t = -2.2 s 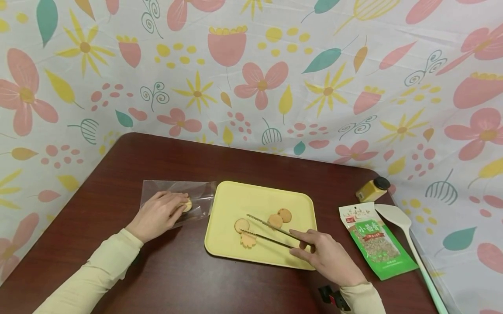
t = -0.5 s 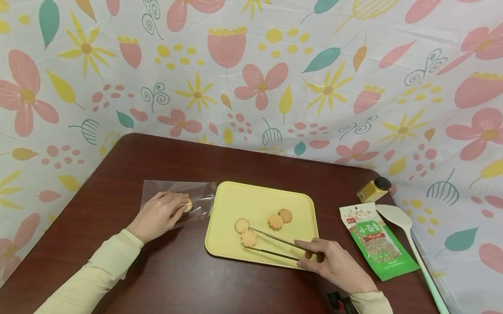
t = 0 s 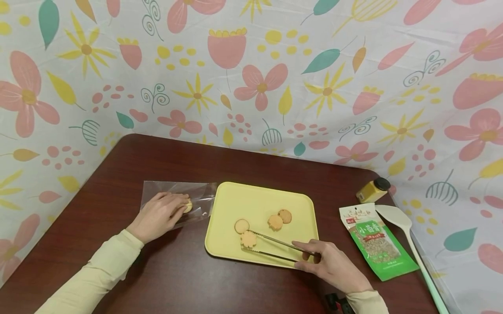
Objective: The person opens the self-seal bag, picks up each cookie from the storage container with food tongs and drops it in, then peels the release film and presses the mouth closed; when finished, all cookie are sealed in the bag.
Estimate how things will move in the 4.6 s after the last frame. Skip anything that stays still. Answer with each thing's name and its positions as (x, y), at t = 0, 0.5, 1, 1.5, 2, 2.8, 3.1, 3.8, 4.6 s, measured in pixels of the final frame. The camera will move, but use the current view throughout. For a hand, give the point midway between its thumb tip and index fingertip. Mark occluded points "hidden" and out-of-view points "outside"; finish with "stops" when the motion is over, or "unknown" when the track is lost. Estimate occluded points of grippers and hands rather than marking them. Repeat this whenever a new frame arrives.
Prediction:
metal food tongs: (286, 250) (286, 249) (286, 244) (276, 226) (261, 216) (236, 213) (231, 212) (221, 214) (213, 214)
flower-shaped cookie: (248, 239) (248, 239) (250, 231) (245, 212) (231, 201) (206, 200) (201, 200) (190, 203) hidden
right hand: (301, 254) (301, 254) (303, 249) (295, 235) (279, 223) (253, 218) (246, 216) (234, 217) (226, 216)

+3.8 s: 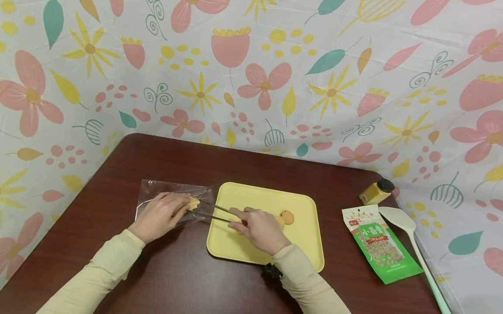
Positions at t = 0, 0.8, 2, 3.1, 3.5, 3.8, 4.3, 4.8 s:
metal food tongs: (223, 215) (215, 215) (219, 217) (220, 217) (224, 218) (236, 218) (257, 221) (277, 226)
flower-shaped cookie: (193, 203) hidden (188, 212) stops
right hand: (236, 218) (228, 217) (234, 220) (237, 221) (240, 220) (251, 220) (276, 227) (295, 233)

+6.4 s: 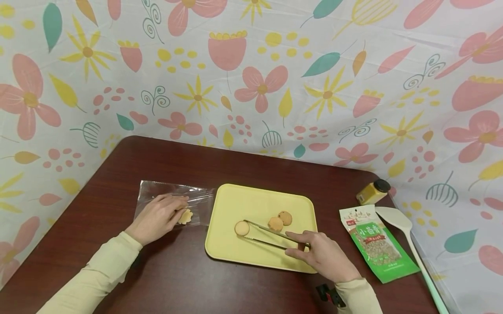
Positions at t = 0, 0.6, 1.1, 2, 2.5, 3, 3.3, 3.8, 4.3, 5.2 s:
metal food tongs: (274, 236) (273, 236) (274, 235) (263, 222) (248, 217) (240, 215) (236, 214) (230, 214) (223, 214) (214, 215)
round cookie: (241, 228) (241, 227) (241, 227) (231, 211) (218, 207) (210, 207) (206, 205) (199, 206) (193, 207) (187, 212)
right hand: (292, 244) (292, 243) (292, 242) (280, 228) (267, 223) (258, 222) (254, 220) (247, 219) (240, 218) (230, 217)

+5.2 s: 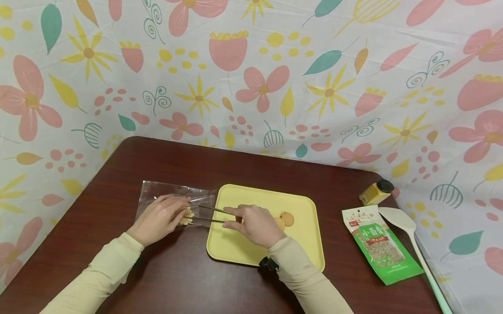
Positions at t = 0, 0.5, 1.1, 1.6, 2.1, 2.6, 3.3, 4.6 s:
metal food tongs: (215, 215) (212, 216) (210, 217) (213, 217) (223, 217) (242, 216) (274, 217) (315, 228)
right hand: (231, 218) (226, 218) (225, 218) (229, 218) (239, 219) (258, 219) (293, 223) (332, 236)

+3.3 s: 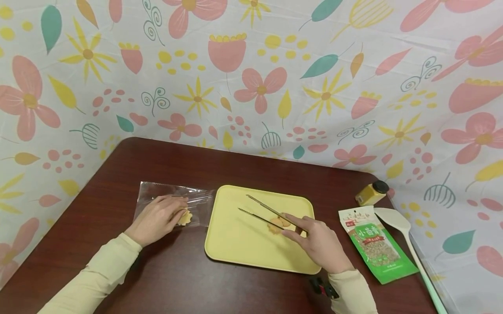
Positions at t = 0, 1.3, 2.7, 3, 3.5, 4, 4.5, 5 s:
metal food tongs: (272, 217) (312, 228) (310, 240) (307, 240) (307, 241) (308, 242) (307, 238) (292, 228)
flower-shaped cookie: (275, 226) (275, 226) (275, 226) (275, 225) (275, 225) (276, 225) (275, 220) (261, 212)
right hand: (291, 223) (329, 235) (328, 246) (325, 245) (323, 246) (323, 248) (323, 244) (309, 235)

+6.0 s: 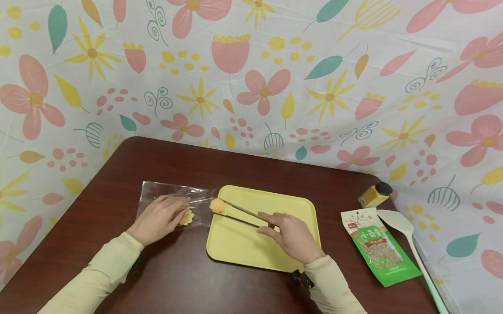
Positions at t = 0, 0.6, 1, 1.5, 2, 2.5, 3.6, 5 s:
metal food tongs: (247, 216) (235, 216) (231, 217) (226, 216) (222, 217) (219, 216) (213, 216) (220, 218)
flower-shaped cookie: (218, 206) (205, 205) (200, 207) (194, 207) (191, 209) stops
right hand: (266, 223) (253, 220) (248, 220) (243, 219) (238, 219) (236, 218) (229, 218) (237, 220)

